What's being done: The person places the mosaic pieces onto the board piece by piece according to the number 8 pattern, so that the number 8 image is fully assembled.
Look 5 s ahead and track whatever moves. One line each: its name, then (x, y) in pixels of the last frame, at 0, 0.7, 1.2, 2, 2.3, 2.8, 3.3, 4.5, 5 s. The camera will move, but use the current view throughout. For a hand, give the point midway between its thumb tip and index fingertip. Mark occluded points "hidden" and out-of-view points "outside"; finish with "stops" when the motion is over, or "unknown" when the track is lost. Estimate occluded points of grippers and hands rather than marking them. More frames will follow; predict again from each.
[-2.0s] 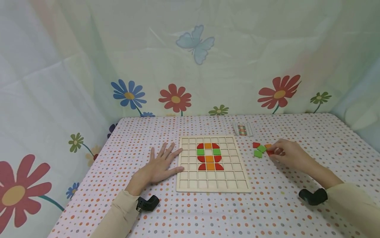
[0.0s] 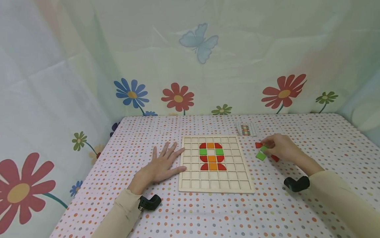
green square tile: (264, 149) (254, 154) (224, 174) stops
green square tile: (261, 156) (261, 156) (261, 156) (261, 156) (261, 156) (261, 156) (259, 156) (251, 155) (212, 167)
right hand: (273, 148) (259, 154) (229, 172) (228, 175) (228, 176) (235, 174) (265, 157) (258, 155) (219, 167)

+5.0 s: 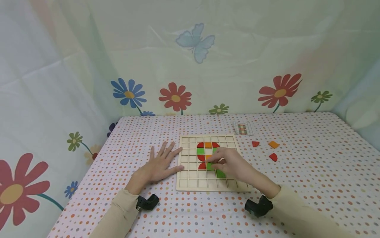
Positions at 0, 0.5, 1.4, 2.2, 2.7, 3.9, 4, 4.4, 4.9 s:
green square tile: (210, 166) (201, 174) stops
red quarter-circle tile: (273, 157) (273, 157) (273, 157) (273, 157) (273, 157) (273, 155) (273, 155) (254, 160) (253, 161)
right hand: (217, 166) (208, 173) (207, 173) (209, 174) (236, 169) (281, 156) (281, 156) (278, 156) (261, 163)

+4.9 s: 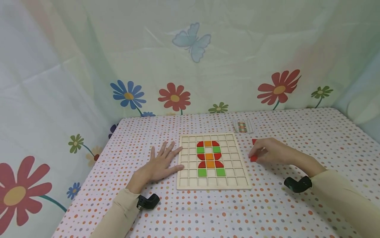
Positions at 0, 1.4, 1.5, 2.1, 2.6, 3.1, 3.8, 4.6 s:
red quarter-circle tile: (254, 159) (245, 165) (240, 169) (222, 180) stops
right hand: (261, 160) (251, 169) (245, 172) (227, 178) (227, 180) (227, 182) (238, 164) (262, 142)

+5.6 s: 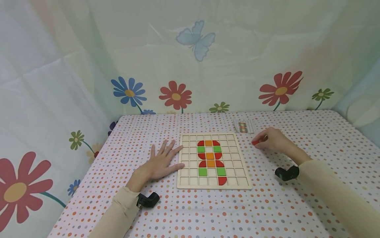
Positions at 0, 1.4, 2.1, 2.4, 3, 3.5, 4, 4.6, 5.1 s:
red quarter-circle tile: (255, 142) (204, 180) stops
orange square tile: (274, 142) (274, 142) (274, 142) (274, 142) (274, 142) (274, 142) (274, 142) (274, 142) (245, 148)
right hand: (263, 144) (210, 179) (208, 180) (209, 180) (216, 182) (268, 149) (283, 142) (282, 143) (252, 149)

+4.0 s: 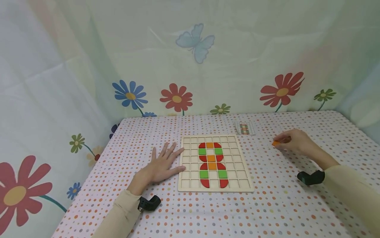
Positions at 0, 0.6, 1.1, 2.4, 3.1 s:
orange square tile: (276, 143) (276, 144) (246, 150) (213, 185) (213, 184)
right hand: (285, 143) (284, 144) (254, 151) (219, 183) (219, 182)

